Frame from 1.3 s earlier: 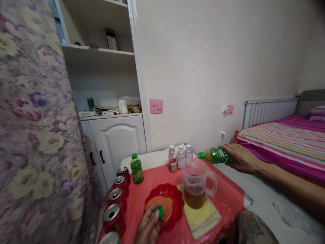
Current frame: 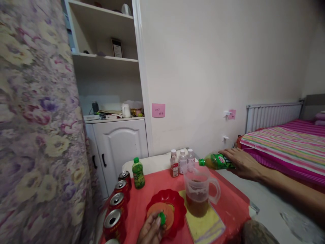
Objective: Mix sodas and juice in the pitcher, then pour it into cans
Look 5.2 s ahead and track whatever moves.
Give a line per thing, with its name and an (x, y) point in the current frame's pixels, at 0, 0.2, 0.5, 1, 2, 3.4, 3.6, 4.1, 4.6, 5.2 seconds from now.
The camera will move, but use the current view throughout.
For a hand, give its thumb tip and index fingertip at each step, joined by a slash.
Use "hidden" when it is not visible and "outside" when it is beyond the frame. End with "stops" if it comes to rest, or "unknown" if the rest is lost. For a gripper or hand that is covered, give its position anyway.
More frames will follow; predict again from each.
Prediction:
green labeled plastic drink bottle: (217, 161) (217, 162) (217, 162) (216, 162) (218, 156) stops
right hand: (227, 165)/(219, 154) (227, 165)/(218, 155) (226, 166)/(218, 155) (226, 166)/(217, 155) (228, 160)/(219, 149) (229, 158)/(219, 148) stops

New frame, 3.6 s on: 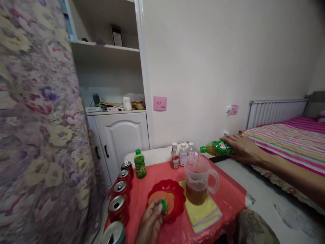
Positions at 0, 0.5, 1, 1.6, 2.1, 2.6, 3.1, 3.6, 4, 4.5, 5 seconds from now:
green labeled plastic drink bottle: (218, 148) (219, 148) (219, 147) (218, 147) (220, 147) (220, 148) (219, 148) (218, 147) (216, 146) (217, 143) (217, 139)
right hand: (229, 151)/(220, 141) (229, 151)/(221, 141) (228, 150)/(221, 140) (229, 150)/(221, 140) (230, 149)/(222, 140) (230, 151)/(221, 141) (227, 150)/(220, 141) (228, 148)/(218, 140) (227, 147)/(216, 139) (229, 145)/(216, 137) (227, 137)/(215, 133)

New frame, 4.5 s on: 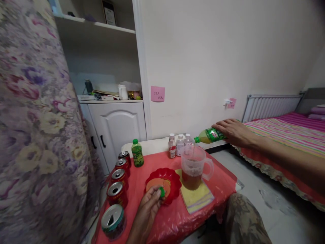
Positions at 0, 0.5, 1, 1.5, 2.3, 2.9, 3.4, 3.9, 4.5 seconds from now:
green labeled plastic drink bottle: (213, 134) (213, 130) (213, 130) (209, 131) (201, 137) (205, 138) (206, 140) stops
right hand: (224, 136)/(212, 128) (223, 128)/(212, 124) (220, 127)/(209, 126) (215, 129)/(204, 128) (201, 135)/(196, 135) (206, 135)/(200, 135) (208, 138)/(201, 137) (212, 137)/(203, 136) (217, 138)/(205, 132)

